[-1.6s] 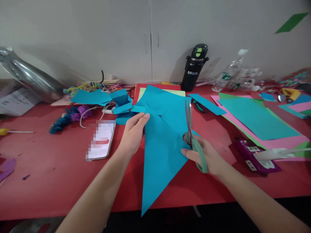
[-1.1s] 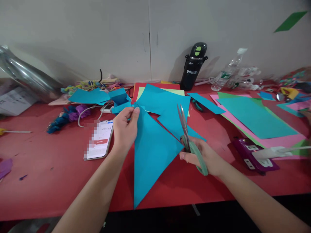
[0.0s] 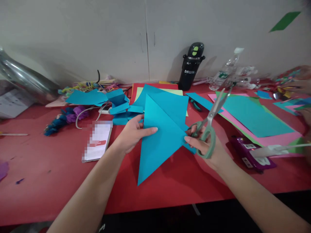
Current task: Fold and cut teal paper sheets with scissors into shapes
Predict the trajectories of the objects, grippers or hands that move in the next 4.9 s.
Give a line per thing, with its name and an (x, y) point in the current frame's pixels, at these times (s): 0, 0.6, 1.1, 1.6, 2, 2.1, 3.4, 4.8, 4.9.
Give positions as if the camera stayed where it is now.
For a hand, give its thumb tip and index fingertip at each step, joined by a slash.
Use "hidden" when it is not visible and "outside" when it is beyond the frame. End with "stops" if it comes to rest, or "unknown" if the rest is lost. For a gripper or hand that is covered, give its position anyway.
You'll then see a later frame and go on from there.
folded teal paper triangle: (158, 137) (159, 132) (159, 133) (158, 133) (162, 133) (162, 133) (160, 132) (169, 121) (165, 125)
green-handled scissors: (210, 119) (217, 119) (220, 119) (220, 118) (221, 117) (220, 117) (219, 117) (218, 116) (216, 117)
left hand: (158, 127)/(157, 117) (160, 128)/(157, 116) (160, 128)/(157, 116) (160, 128)/(156, 116) (163, 129)/(159, 117) (162, 129)/(159, 118) (161, 129)/(158, 117) (161, 125)/(159, 128) (165, 127)/(164, 118)
right hand: (186, 137)/(192, 133) (189, 131)/(196, 130) (190, 132)/(197, 130) (188, 132)/(196, 130) (188, 131)/(196, 130) (188, 131)/(196, 130) (186, 132)/(195, 130) (191, 124)/(199, 124) (188, 126)/(197, 125)

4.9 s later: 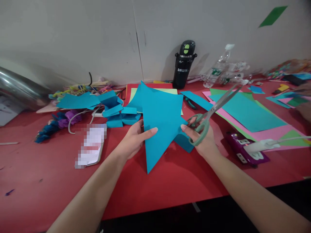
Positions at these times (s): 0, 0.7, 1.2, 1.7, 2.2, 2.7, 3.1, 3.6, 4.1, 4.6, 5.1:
folded teal paper triangle: (159, 126) (157, 124) (161, 124) (165, 118) (171, 113) (172, 114) (157, 132) (157, 132) (155, 139) (153, 139) (151, 138)
green-handled scissors: (208, 115) (205, 116) (209, 114) (214, 113) (217, 112) (218, 112) (204, 114) (202, 115) (197, 117) (196, 117) (194, 118)
left hand: (158, 128)/(157, 119) (153, 124)/(154, 128) (151, 122)/(150, 133) (155, 128)/(153, 132) (154, 130)/(153, 135) (158, 138)/(158, 136) (151, 125)/(150, 129) (146, 121)/(144, 123) (142, 120)/(139, 117) (139, 117)/(138, 120) (137, 116)/(133, 116)
right hand: (182, 125)/(191, 124) (181, 126)/(189, 125) (183, 124)/(193, 123) (186, 121)/(195, 121) (190, 118)/(200, 119) (191, 118)/(200, 119) (180, 127)/(188, 125) (179, 128)/(187, 127) (176, 134)/(184, 130) (174, 134)/(183, 131) (173, 134)/(182, 131)

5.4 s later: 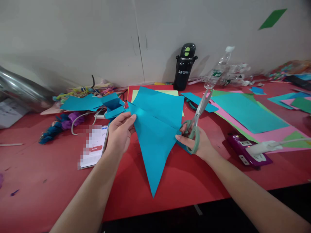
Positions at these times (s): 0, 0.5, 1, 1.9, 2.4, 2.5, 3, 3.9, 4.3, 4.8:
folded teal paper triangle: (155, 139) (152, 141) (155, 138) (154, 134) (153, 134) (154, 134) (153, 138) (152, 140) (155, 136) (152, 131)
left hand: (137, 115)/(134, 116) (132, 113)/(130, 114) (155, 129)/(155, 120) (149, 122)/(152, 119) (146, 121)/(145, 116) (143, 118)/(142, 119) (138, 116)/(135, 117) (136, 115)/(132, 115) (158, 130)/(156, 123) (156, 129)/(155, 123)

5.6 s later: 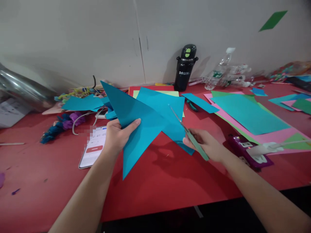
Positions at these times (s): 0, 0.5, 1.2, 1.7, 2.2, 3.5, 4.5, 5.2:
green-handled scissors: (186, 130) (183, 138) (182, 139) (181, 138) stops
left hand: (142, 121)/(138, 122) (138, 121)/(134, 124) (139, 122)/(134, 128) (139, 122)/(133, 127) (138, 122)/(132, 127) (140, 124)/(134, 129) (140, 124)/(135, 129) (138, 124)/(132, 130)
right hand: (182, 143)/(192, 144) (180, 150)/(185, 150) (181, 148)/(183, 152) (180, 148)/(188, 154) (179, 149)/(189, 153) (182, 148)/(185, 153) (178, 148)/(186, 152) (181, 146)/(190, 153)

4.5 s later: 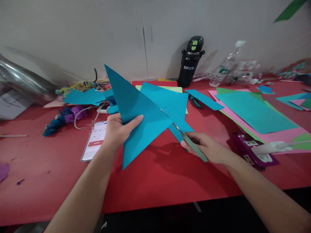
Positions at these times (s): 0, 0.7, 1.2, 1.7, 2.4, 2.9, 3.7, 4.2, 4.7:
folded teal paper triangle: (137, 119) (134, 119) (135, 120) (135, 120) (134, 120) (133, 118) (145, 124) stops
green-handled scissors: (181, 133) (184, 134) (184, 135) (183, 134) (183, 134) (187, 134) (183, 133) stops
left hand: (143, 119)/(137, 124) (141, 118)/(134, 124) (140, 119)/(131, 128) (141, 119)/(131, 128) (140, 119)/(131, 128) (139, 118)/(134, 121) (150, 122)/(148, 116) (150, 123)/(147, 116) (148, 124)/(147, 117)
right hand: (181, 145)/(188, 149) (185, 142)/(193, 150) (185, 143)/(195, 150) (185, 144)/(194, 150) (183, 144)/(193, 149) (186, 141)/(196, 149) (182, 144)/(191, 148) stops

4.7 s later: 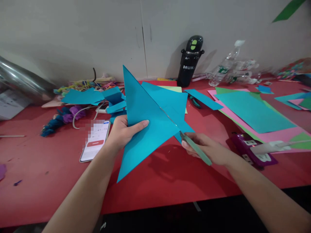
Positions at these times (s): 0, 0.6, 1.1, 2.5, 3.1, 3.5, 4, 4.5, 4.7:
folded teal paper triangle: (143, 126) (144, 128) (144, 129) (146, 130) (147, 133) (145, 135) (146, 136) stops
left hand: (148, 124)/(146, 117) (149, 124)/(147, 117) (151, 124)/(151, 119) (152, 126)/(152, 120) (146, 118)/(149, 116) (146, 117)/(147, 117) (147, 119)/(148, 118) stops
right hand: (182, 145)/(190, 149) (180, 147)/(188, 149) (181, 145)/(189, 148) (179, 146)/(185, 148) (177, 148)/(182, 150) (176, 147)/(184, 151) (177, 148)/(181, 150) (177, 150)/(180, 151) (177, 151)/(180, 151)

